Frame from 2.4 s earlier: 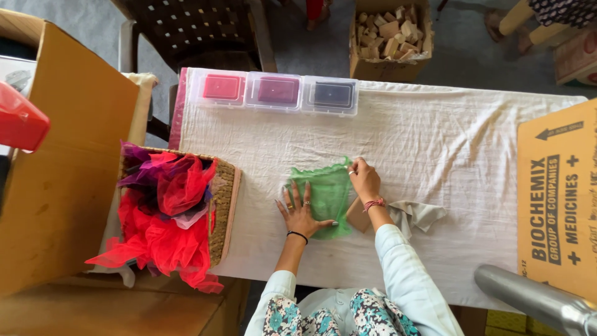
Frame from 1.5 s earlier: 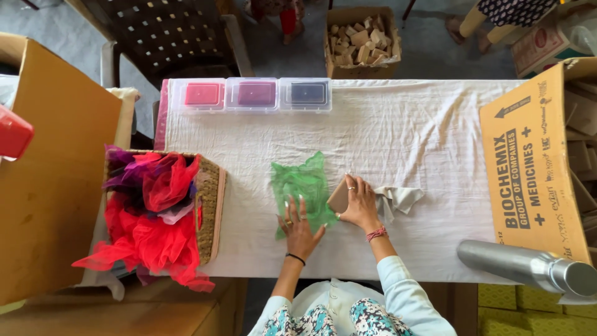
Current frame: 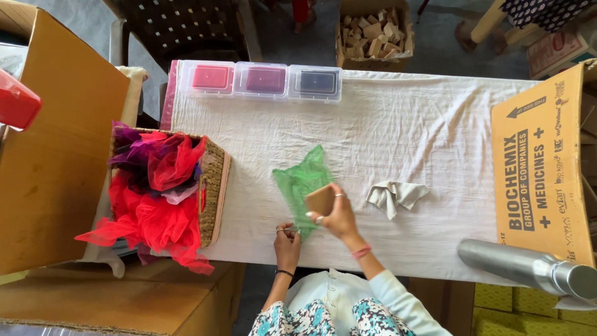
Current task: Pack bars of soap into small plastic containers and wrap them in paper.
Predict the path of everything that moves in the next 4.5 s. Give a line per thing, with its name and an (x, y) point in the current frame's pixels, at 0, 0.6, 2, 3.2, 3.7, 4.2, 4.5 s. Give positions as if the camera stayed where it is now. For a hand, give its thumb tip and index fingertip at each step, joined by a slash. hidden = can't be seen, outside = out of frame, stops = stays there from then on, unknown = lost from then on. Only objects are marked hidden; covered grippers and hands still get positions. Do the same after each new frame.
green mesh fabric: (300, 185) (302, 186) (333, 174) (325, 185) stops
left hand: (298, 232)/(292, 225) (290, 220)/(282, 216) (303, 207)/(297, 203) (296, 218)/(293, 217) stops
right hand: (310, 212)/(331, 182) (326, 195)/(337, 174) (347, 206)/(357, 204) (333, 211)/(317, 185) (330, 211)/(324, 186) stops

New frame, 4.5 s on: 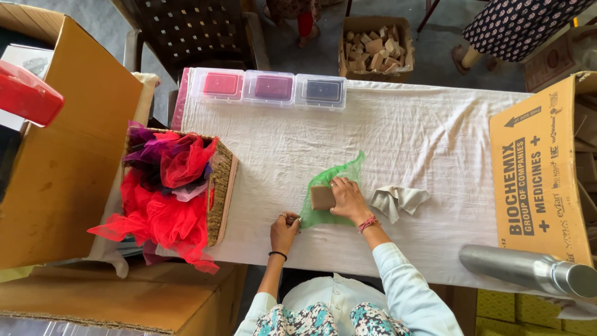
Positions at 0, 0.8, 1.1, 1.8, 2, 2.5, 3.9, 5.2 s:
green mesh fabric: (330, 187) (333, 187) (333, 194) (330, 198) (330, 198) (339, 197) (315, 201) (318, 200)
brown soap bar: (326, 197) (325, 192) (330, 189) (330, 189) (330, 189) (336, 188) (323, 190) (323, 188)
left hand: (299, 219)/(297, 218) (318, 205)/(300, 187) (320, 181)/(322, 167) (298, 203)/(303, 204) (298, 201)/(303, 200) (335, 202)/(337, 182) (332, 239)/(328, 217) (328, 234)/(325, 220)
right hand: (332, 211)/(330, 186) (329, 205)/(329, 181) (344, 179)/(346, 165) (360, 201)/(349, 192) (361, 206)/(349, 192) (364, 208)/(352, 192) (332, 201)/(328, 179) (328, 201)/(329, 171)

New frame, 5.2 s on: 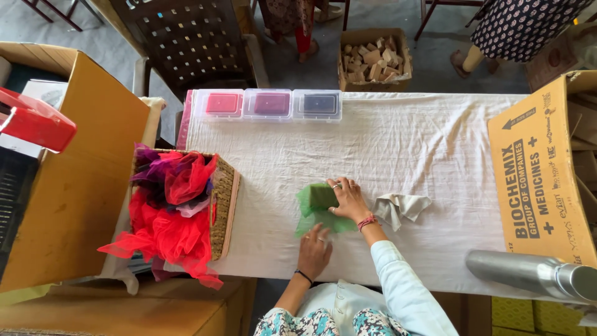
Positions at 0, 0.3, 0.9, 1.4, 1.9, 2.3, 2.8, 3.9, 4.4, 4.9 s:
green mesh fabric: (319, 208) (325, 208) (332, 206) (329, 203) stops
left hand: (331, 243)/(327, 228) (313, 211)/(298, 206) (323, 199)/(319, 178) (317, 203)/(320, 187) (314, 202)/(318, 187) (310, 204)/(290, 189) (304, 201)/(296, 203) (306, 203)/(304, 199) (306, 205)/(303, 185) (304, 202)/(301, 204)
right hand: (330, 209)/(328, 179) (331, 210)/(328, 179) (332, 208)/(330, 179) (343, 207)/(342, 185) (350, 201)/(352, 196) (347, 199)/(358, 187) (353, 197)/(358, 195) (348, 201)/(352, 198) (351, 201)/(343, 179) (348, 197)/(350, 191)

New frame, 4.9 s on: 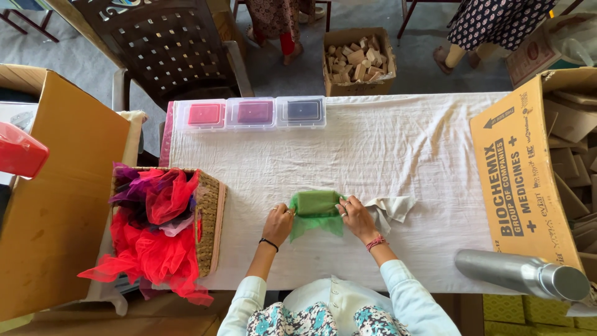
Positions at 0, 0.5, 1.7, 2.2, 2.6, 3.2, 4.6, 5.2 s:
green mesh fabric: (315, 212) (317, 211) (308, 217) (307, 215) (304, 217) (305, 210) (311, 214) (318, 216)
brown soap bar: (316, 203) (318, 201) (314, 205) (312, 204) (311, 209) (311, 200) (312, 214) (317, 216)
left hand: (294, 213)/(292, 215) (303, 212)/(293, 200) (316, 248)/(322, 231) (317, 251)/(325, 232) (314, 250)/(322, 231) (316, 245)/(314, 223) (315, 237)/(302, 214) (316, 249)/(305, 231)
right hand: (338, 207)/(340, 199) (342, 204)/(343, 198) (318, 215)/(314, 188) (318, 211)/(310, 189) (319, 209)/(308, 196) (315, 208)/(307, 186) (315, 211)/(309, 198) (320, 229)/(311, 214)

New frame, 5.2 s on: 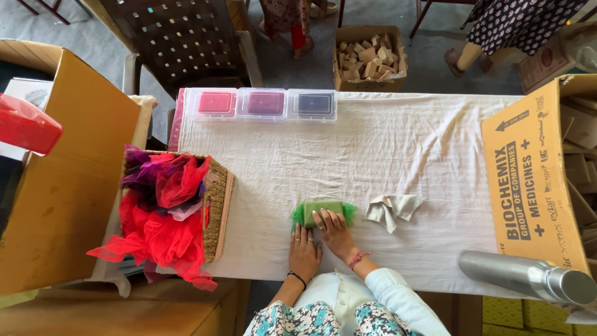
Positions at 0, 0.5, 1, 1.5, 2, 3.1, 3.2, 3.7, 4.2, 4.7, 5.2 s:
green mesh fabric: (322, 212) (319, 214) (317, 217) (322, 211) (330, 224) (317, 219) (318, 218) (329, 211) (331, 208) (330, 214) (331, 214)
brown soap bar: (322, 212) (320, 214) (319, 217) (325, 211) (334, 224) (317, 219) (318, 218) (329, 211) stops
left hand: (319, 245)/(309, 227) (314, 255)/(306, 235) (313, 256)/(306, 235) (313, 251)/(301, 229) (302, 229)/(322, 218) (302, 203)/(306, 193) (302, 201)/(306, 194) (306, 219)/(304, 205) (320, 221)/(302, 209) (335, 196)/(324, 185) (331, 188)/(330, 185)
right hand: (323, 225)/(315, 210) (329, 232)/(318, 219) (326, 231)/(317, 204) (329, 230)/(334, 198) (350, 218)/(326, 220) (334, 234)/(330, 238) (337, 231)/(332, 235) (355, 200)/(353, 196) (358, 178)/(355, 179) (341, 194)/(341, 190) (341, 190)/(342, 185)

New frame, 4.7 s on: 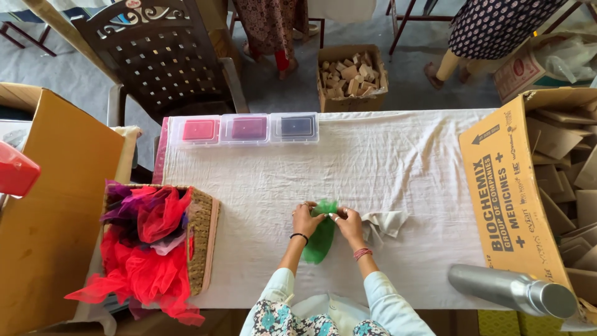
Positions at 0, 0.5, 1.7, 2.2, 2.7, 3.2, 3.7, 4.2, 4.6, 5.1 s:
green mesh fabric: (321, 234) (322, 234) (320, 221) (318, 238) (317, 237) (319, 237) (320, 239) (320, 235) stops
left hand: (326, 215)/(314, 204) (321, 207)/(320, 204) (323, 239)/(322, 224) (313, 250)/(305, 250) (314, 252)/(309, 259) (315, 264)/(310, 258) (305, 255)/(317, 246) (313, 258)/(318, 252) (315, 242)/(315, 235) (318, 255)/(316, 235)
right hand: (331, 213)/(331, 209) (331, 210)/(332, 205) (329, 229)/(321, 219) (331, 241)/(322, 223) (318, 254)/(320, 224) (320, 256)/(320, 223) (320, 260)/(321, 222) (333, 258)/(322, 223) (324, 251)/(320, 225) (324, 250)/(321, 225)

